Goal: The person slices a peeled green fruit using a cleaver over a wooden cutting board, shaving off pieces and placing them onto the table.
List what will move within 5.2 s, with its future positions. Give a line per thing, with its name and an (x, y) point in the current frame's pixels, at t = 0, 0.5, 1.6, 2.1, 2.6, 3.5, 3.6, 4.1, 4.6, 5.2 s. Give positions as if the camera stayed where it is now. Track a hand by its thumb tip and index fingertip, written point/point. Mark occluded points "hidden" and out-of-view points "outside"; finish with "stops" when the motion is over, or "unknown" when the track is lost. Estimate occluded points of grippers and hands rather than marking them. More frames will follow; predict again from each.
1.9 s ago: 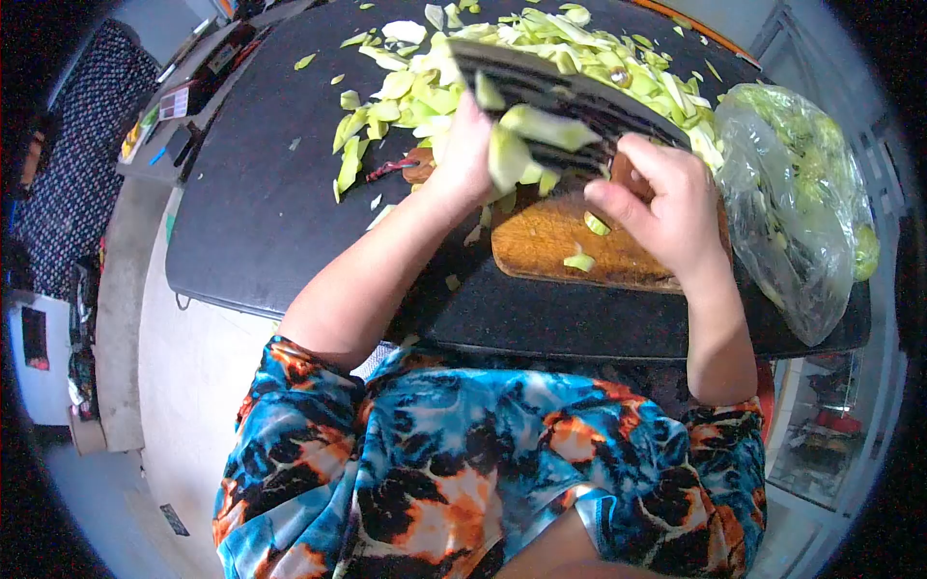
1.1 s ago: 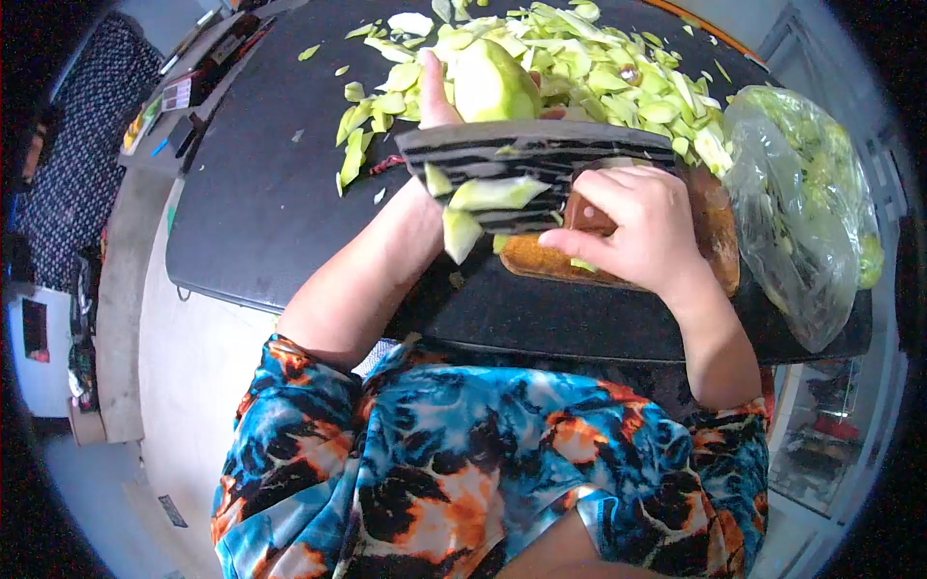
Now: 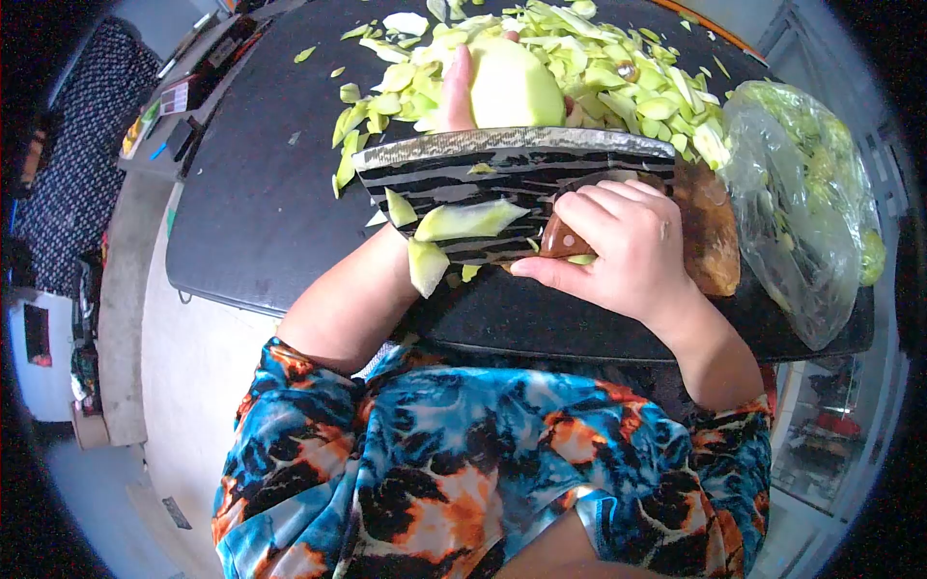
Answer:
striped cleaver with wooden handle: (514, 188) (509, 200) (602, 73) (568, 116) (532, 158) (519, 187) (524, 180) (555, 136) (652, 68) (527, 182)
peeled green fruit: (514, 90) (510, 91) (503, 84) (496, 37) (483, 75) (505, 93) (501, 87) (470, 62) (484, 91) (529, 79)
left hand: (451, 47)/(525, 42) (456, 45)/(515, 37) (442, 38)/(510, 38) (450, 53)/(528, 58) (434, 65)/(518, 68) (444, 57)/(534, 74) (439, 55)/(530, 67) (417, 39)/(502, 50) (428, 53)/(488, 53) (471, 48)/(567, 81)
right hand: (524, 269)/(579, 237) (522, 282)/(578, 242) (619, 146)/(657, 162) (575, 202)/(626, 190) (553, 239)/(604, 213) (528, 263)/(579, 230) (533, 256)/(584, 223) (559, 206)/(615, 187) (661, 114)/(667, 123) (528, 263)/(583, 230)

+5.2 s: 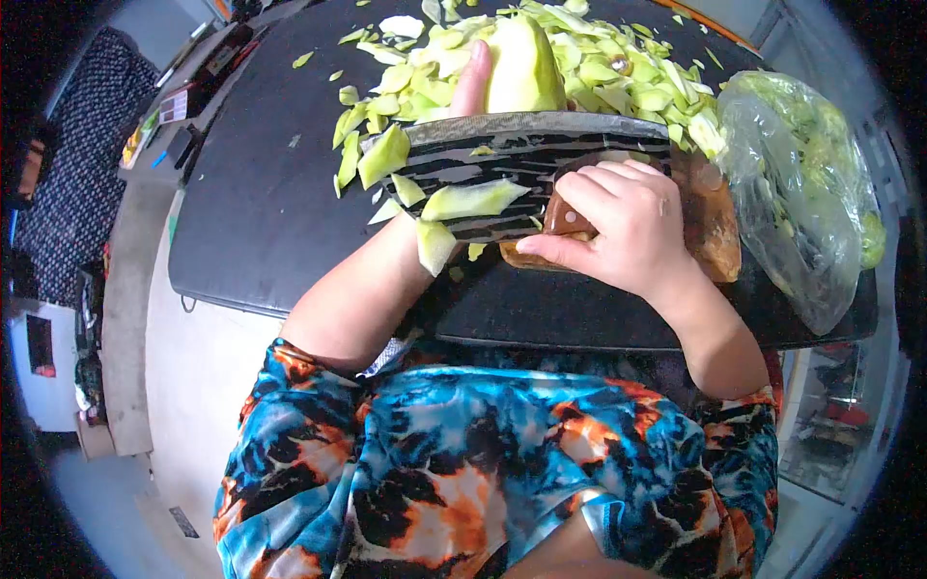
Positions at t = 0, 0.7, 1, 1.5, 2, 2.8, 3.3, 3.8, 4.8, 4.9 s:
striped cleaver with wooden handle: (524, 171) (582, 81) (657, 38) (553, 122) (612, 53) (658, 45) (517, 175) (529, 149) (560, 104) (587, 64)
peeled green fruit: (523, 72) (478, 54) (500, 69) (531, 44) (521, 83) (515, 84) (519, 80) (501, 64) (541, 164) (561, 143)
left hand: (466, 44)/(560, 73) (425, 32)/(491, 32) (445, 37)/(509, 43) (486, 63)/(515, 58) (480, 48)/(535, 58) (452, 44)/(528, 55) (455, 53)/(541, 59) (449, 42)/(526, 50) (510, 83)/(556, 91) (535, 90)/(571, 93)
right hand: (528, 250)/(581, 216) (585, 151)/(630, 145) (662, 94)/(674, 105) (564, 195)/(612, 173) (631, 122)/(657, 138) (667, 87)/(671, 105) (525, 251)/(574, 216) (538, 221)/(588, 194) (571, 175)/(616, 169) (601, 133)/(629, 150)

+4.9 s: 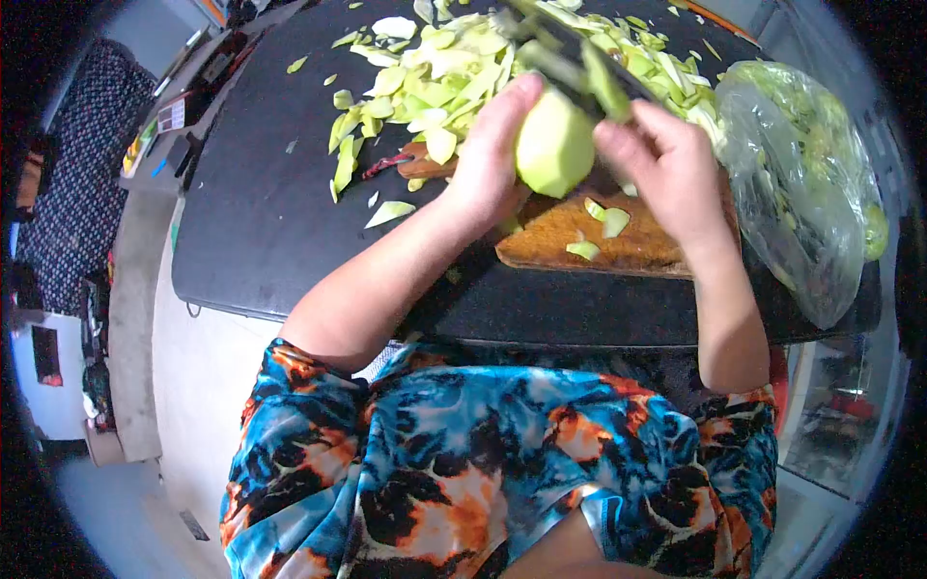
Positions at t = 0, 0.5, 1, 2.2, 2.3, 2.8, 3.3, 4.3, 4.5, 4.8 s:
striped cleaver with wooden handle: (577, 61) (549, 117) (657, 40) (508, 180) (510, 185) (497, 232) (506, 198) (502, 215) (510, 202) (534, 155)
peeled green fruit: (553, 142) (511, 38) (571, 127) (496, 77) (513, 81) (509, 104) (517, 96) (515, 94) (524, 89) (536, 72)
left hand: (524, 89)/(562, 90) (469, 73)/(528, 82) (551, 82)/(565, 95) (453, 79)/(531, 71) (473, 85)/(541, 81) (449, 62)/(535, 80) (464, 58)/(536, 72) (468, 49)/(544, 73) (469, 52)/(553, 78) (477, 71)/(560, 72)
right hand: (592, 131)/(623, 147) (570, 199)/(620, 178) (658, 82)/(670, 105) (532, 263)/(586, 222) (530, 264)/(582, 225) (515, 305)/(558, 258) (519, 274)/(570, 235) (529, 294)/(583, 245) (530, 285)/(589, 239) (546, 238)/(604, 207)

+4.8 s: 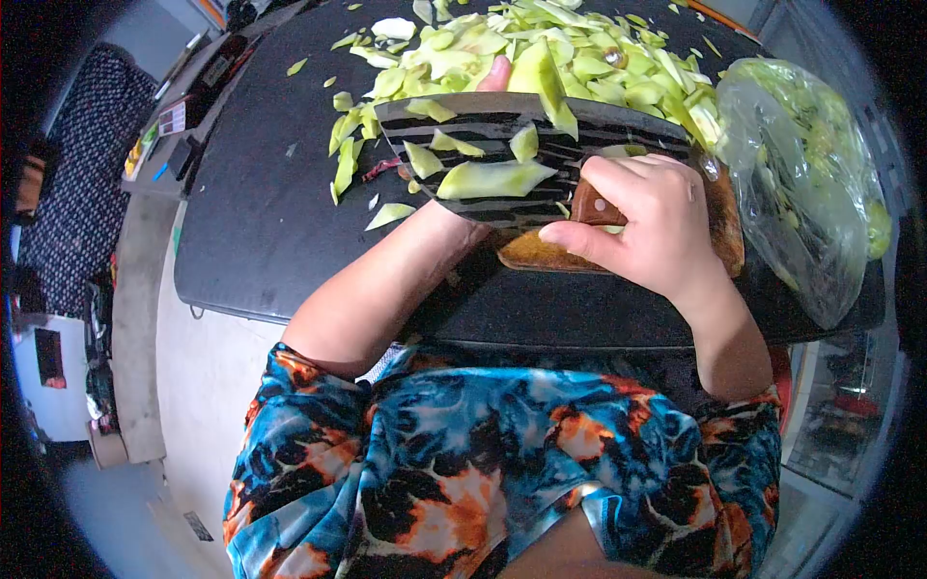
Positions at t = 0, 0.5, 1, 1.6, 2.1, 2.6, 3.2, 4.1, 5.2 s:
striped cleaver with wooden handle: (533, 156) (634, 50) (505, 197) (505, 197) (502, 203) (499, 206) (559, 104) (649, 73) (763, 177)
peeled green fruit: (535, 72) (519, 113) (500, 101) (505, 102) (506, 102) (506, 103) (492, 137) (518, 89) (587, 178)
left hand: (475, 72)/(559, 72) (469, 68)/(538, 79) (441, 59)/(523, 73) (451, 61)/(525, 77) (455, 65)/(526, 80) (456, 64)/(525, 79) (454, 67)/(522, 76) (523, 78)/(518, 47) (590, 216)/(582, 131)
right hand: (545, 240)/(604, 208) (647, 100)/(645, 88) (531, 265)/(560, 223) (531, 265)/(559, 224) (530, 272)/(559, 229) (531, 276)/(562, 232) (568, 178)/(597, 158) (691, 93)/(662, 119) (796, 268)/(766, 249)

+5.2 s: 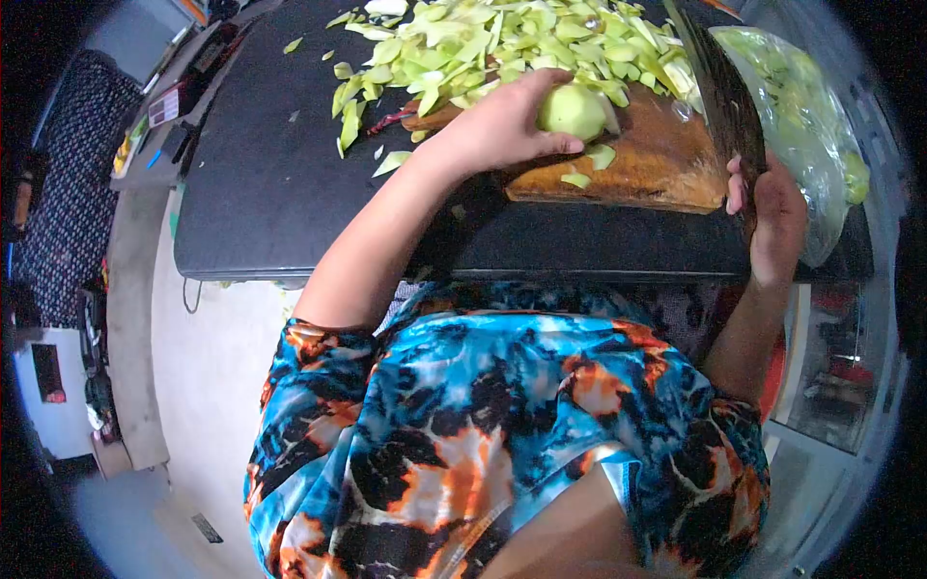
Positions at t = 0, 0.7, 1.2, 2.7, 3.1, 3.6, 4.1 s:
striped cleaver with wooden handle: (721, 98) (763, 98) (519, 4) (642, 30) (649, 33) (637, 21) (531, 195)
peeled green fruit: (572, 113) (556, 114) (556, 114) (627, 102) (619, 117) (514, 61) (494, 83)
left hand: (577, 144)/(566, 76) (504, 63)/(501, 51) (586, 81)/(561, 9) (639, 120)/(599, 89) (616, 149)/(590, 110) (476, 38)/(520, 43) (443, 58)/(526, 67)
right hand: (761, 168)/(734, 160) (788, 159)/(747, 139) outside (626, 57)/(648, 53) (623, 56)/(646, 57) (643, 95)/(659, 84) (555, 263)/(582, 217)

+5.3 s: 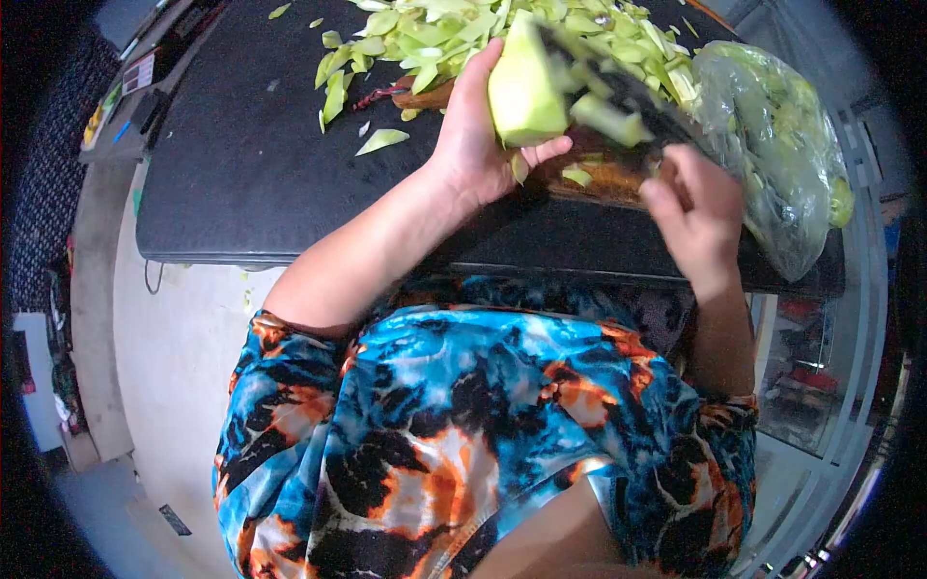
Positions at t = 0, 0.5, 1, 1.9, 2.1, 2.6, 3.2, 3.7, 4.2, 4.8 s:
striped cleaver with wooden handle: (616, 101) (616, 98) (570, 174) (591, 161) (620, 103) (593, 162) (641, 97) (647, 71) (598, 140) (586, 155)
peeled green fruit: (524, 87) (537, 103) (535, 72) (545, 61) (539, 102) (549, 64) (540, 85) (563, 104) (555, 52) (556, 66)
left hand: (489, 41)/(552, 60) (506, 45)/(576, 71) (497, 48)/(567, 65) (498, 48)/(569, 67) (511, 48)/(566, 72) (507, 53)/(573, 71) (501, 48)/(563, 69) (521, 54)/(582, 82) (504, 53)/(566, 78) (510, 63)/(569, 80)
right hand: (636, 181)/(664, 172) (626, 173)/(660, 169) (581, 251)/(625, 211) (602, 237)/(642, 205) (633, 185)/(664, 182) (600, 239)/(641, 207) (655, 171)/(675, 172) (663, 127)/(680, 144) (616, 220)/(651, 201) (603, 240)/(640, 207)

